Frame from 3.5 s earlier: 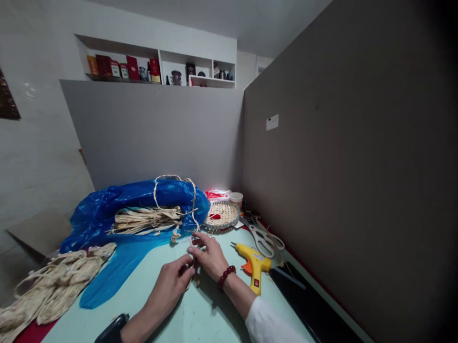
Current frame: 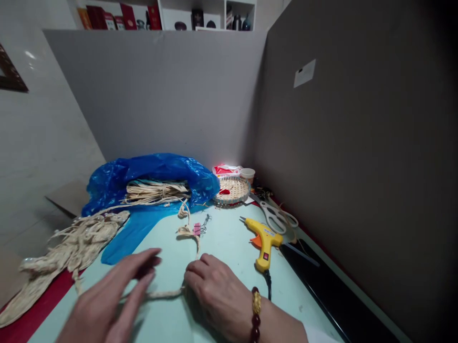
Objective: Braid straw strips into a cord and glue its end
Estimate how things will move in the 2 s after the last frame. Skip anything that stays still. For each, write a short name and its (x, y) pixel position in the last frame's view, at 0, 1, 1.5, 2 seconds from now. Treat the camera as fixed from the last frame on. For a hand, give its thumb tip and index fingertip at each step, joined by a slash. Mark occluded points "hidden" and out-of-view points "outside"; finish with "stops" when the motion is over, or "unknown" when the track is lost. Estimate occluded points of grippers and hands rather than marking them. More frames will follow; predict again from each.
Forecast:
braided straw cord: (166, 294) (187, 262) (197, 252) (197, 258)
left hand: (148, 272)/(153, 251) (194, 251)/(196, 264) unknown
right hand: (196, 287)/(190, 289) (200, 262)/(192, 256) (200, 238)/(199, 234) (197, 238)/(198, 237)

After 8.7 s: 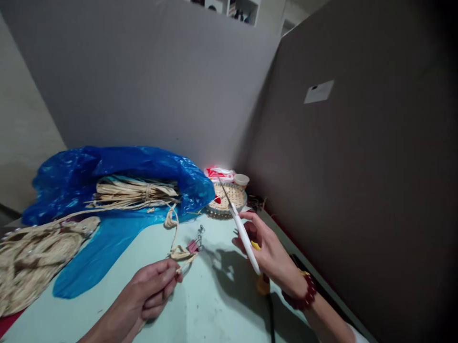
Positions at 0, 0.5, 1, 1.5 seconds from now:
braided straw cord: (179, 272) (153, 298) (153, 294) (150, 295)
white-handled scissors: (238, 224) (208, 272) (203, 274) (201, 272)
left hand: (181, 266)/(178, 282) (168, 266)/(174, 259) (172, 264)/(170, 258) (171, 260)/(167, 258)
right hand: (232, 244)/(234, 220) (234, 290)/(218, 258) (233, 291)/(213, 260) (231, 283)/(209, 258)

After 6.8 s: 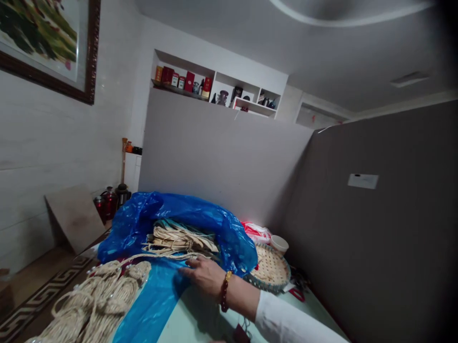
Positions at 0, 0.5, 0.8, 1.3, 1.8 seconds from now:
pink binder clip: (242, 333) (242, 332) (242, 331) (248, 330) (252, 335)
right hand: (187, 285)/(184, 273) (198, 272)/(195, 261) outside outside outside

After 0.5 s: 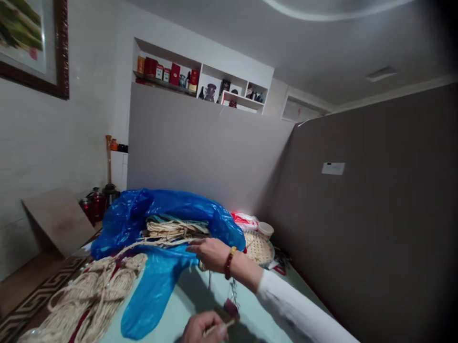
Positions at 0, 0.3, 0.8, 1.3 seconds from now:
right hand: (190, 259)/(187, 250) (268, 308)/(261, 317) outside outside

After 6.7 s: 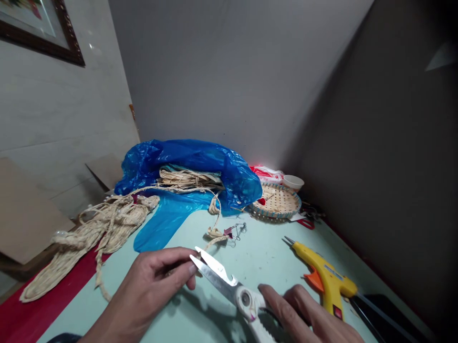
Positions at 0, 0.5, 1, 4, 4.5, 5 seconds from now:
braided straw cord: (104, 286) (110, 284) (117, 300) (217, 232) (197, 170) (185, 207)
white-handled scissors: hidden hidden (260, 279) hidden hidden (303, 222)
left hand: (203, 260)/(201, 260) (200, 271)/(203, 285) (205, 267)/(206, 281) (198, 197)/(208, 185) (185, 101)/(183, 89) (249, 234)/(246, 227)

